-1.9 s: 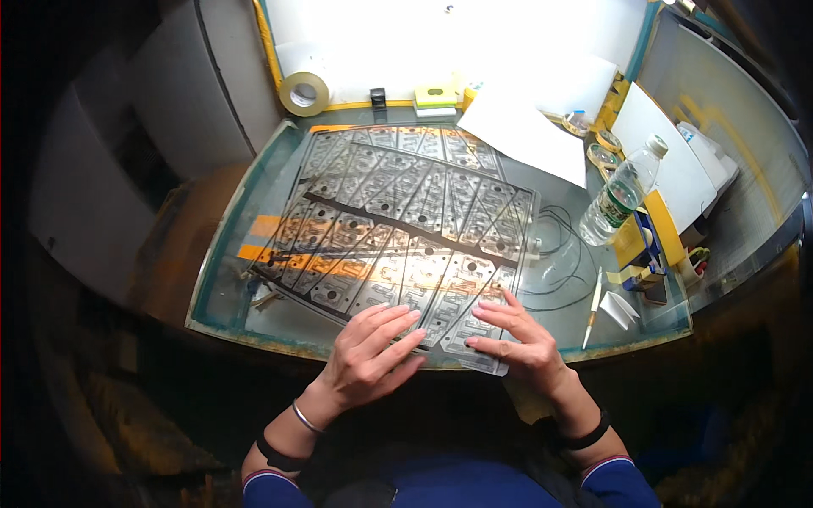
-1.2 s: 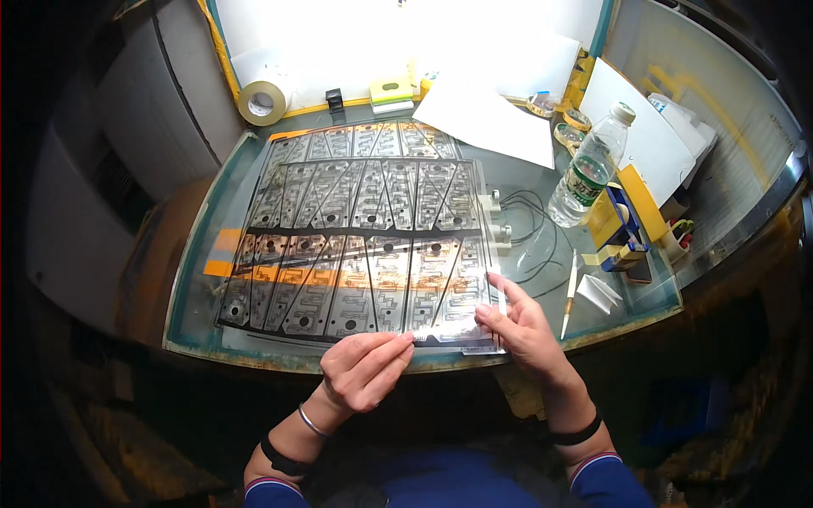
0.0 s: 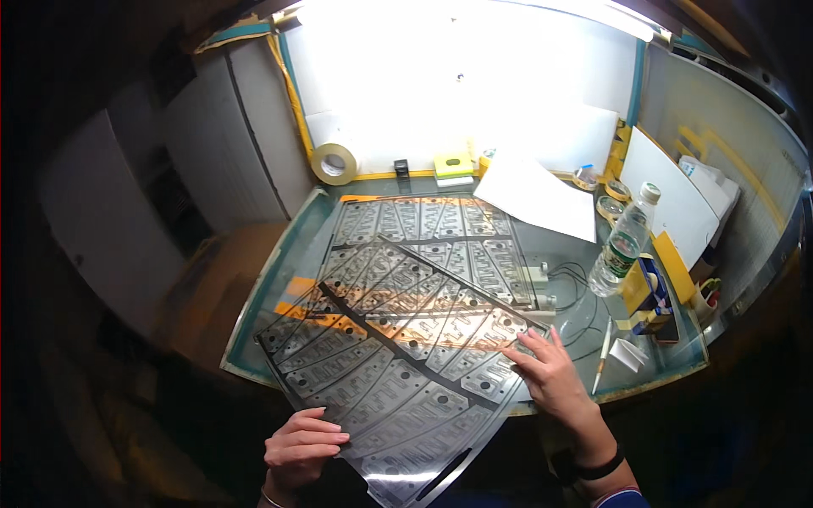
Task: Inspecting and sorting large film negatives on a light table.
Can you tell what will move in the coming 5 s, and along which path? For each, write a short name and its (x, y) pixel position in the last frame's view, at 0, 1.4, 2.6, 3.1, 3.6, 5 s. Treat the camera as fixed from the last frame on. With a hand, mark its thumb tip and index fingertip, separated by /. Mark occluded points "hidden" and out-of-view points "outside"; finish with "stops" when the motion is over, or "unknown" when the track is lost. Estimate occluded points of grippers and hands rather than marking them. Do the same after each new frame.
large transparent film negative with black patterns: (391, 356) (407, 279) (444, 312) (445, 314) (431, 315) (428, 311)
left hand: (335, 443)/(337, 448) (297, 363)/(273, 331) (473, 416)/(465, 362) (483, 423)/(473, 355) (485, 416)/(472, 362) unknown
right hand: (521, 370)/(508, 351) (552, 337)/(548, 321) (530, 349)/(527, 325) (547, 338)/(530, 322) (548, 343)/(536, 322) (537, 354)/(538, 323)

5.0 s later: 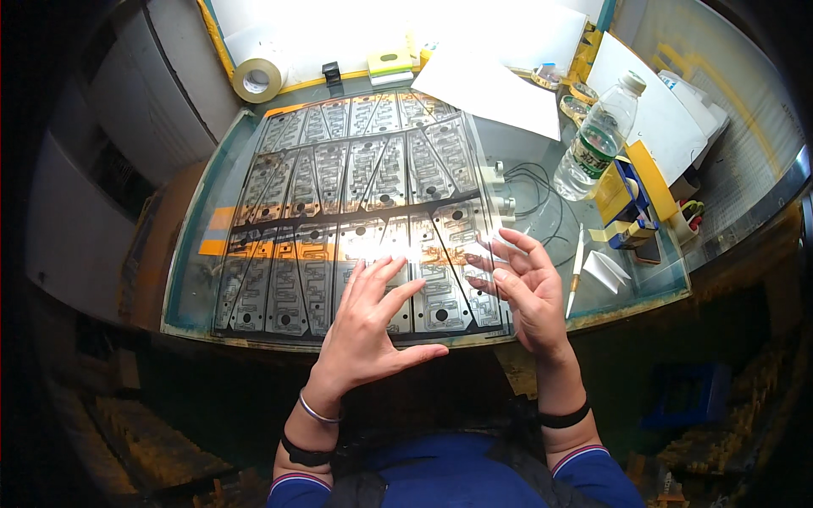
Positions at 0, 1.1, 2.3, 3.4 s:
large transparent film negative with black patterns: (361, 220) (342, 227) (359, 220) (359, 217)
right hand: (500, 270)/(500, 231) (506, 270)/(499, 238) (498, 270)/(488, 247) (499, 270)/(488, 247)

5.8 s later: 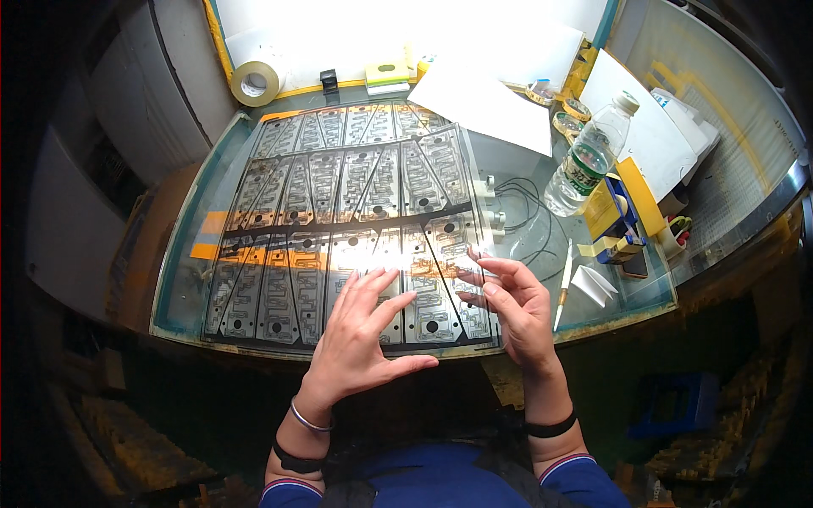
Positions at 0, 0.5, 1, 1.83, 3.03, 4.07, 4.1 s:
large transparent film negative with black patterns: (353, 229) (355, 226) (344, 231) (346, 206) (344, 232) stops
left hand: (431, 361)/(409, 288) (432, 359)/(400, 272) (434, 358)/(403, 273) (430, 352)/(404, 269) (427, 352)/(407, 282) (428, 352)/(409, 289) (428, 351)/(409, 289)

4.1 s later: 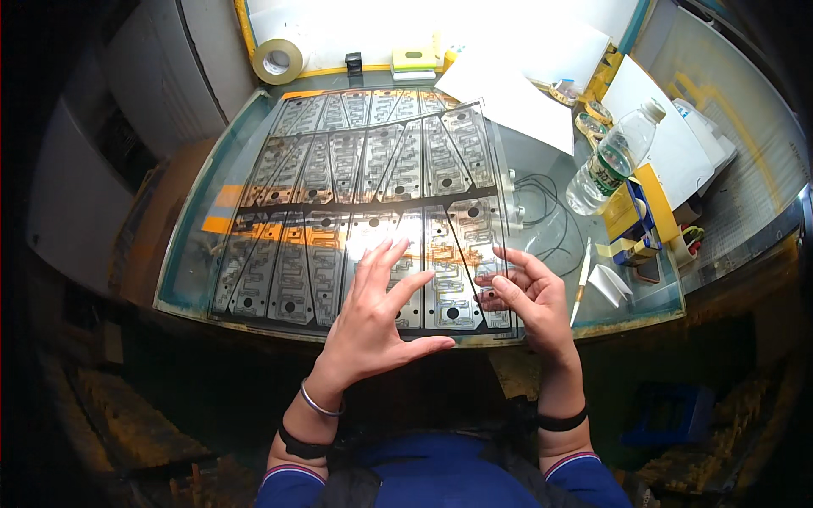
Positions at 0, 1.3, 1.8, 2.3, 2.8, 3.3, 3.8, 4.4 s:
right hand: (500, 280)/(495, 249) (509, 269)/(513, 237) unknown

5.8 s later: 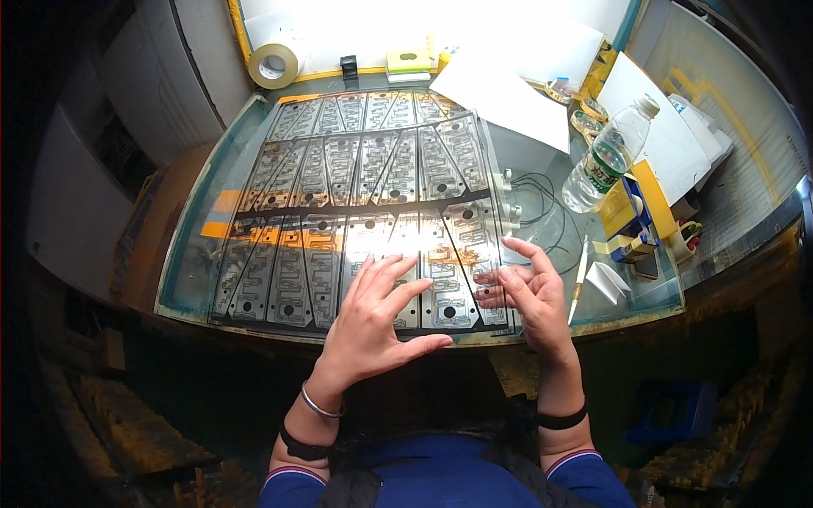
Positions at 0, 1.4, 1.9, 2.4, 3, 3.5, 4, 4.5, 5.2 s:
large transparent film negative with black patterns: (368, 215) (368, 214) (369, 214) (368, 214) (371, 214) (398, 208) (358, 195) (352, 191) (367, 181)

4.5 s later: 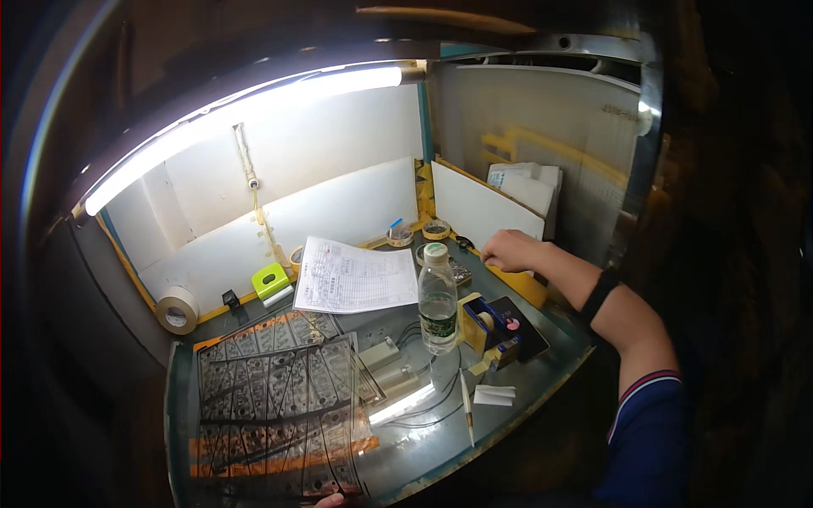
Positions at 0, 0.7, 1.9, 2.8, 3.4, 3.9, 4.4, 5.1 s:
left hand: (335, 499)/(341, 489) outside/(338, 495) (331, 505)/(339, 497) (366, 476)/(376, 470) (363, 476)/(367, 467) stops
right hand: (493, 264)/(488, 263) (469, 273)/(466, 271) (474, 276)/(466, 270) (460, 434)/(454, 429) (388, 472)/(381, 467) (397, 479)/(382, 467) (403, 480)/(383, 475) (401, 474)/(380, 474)

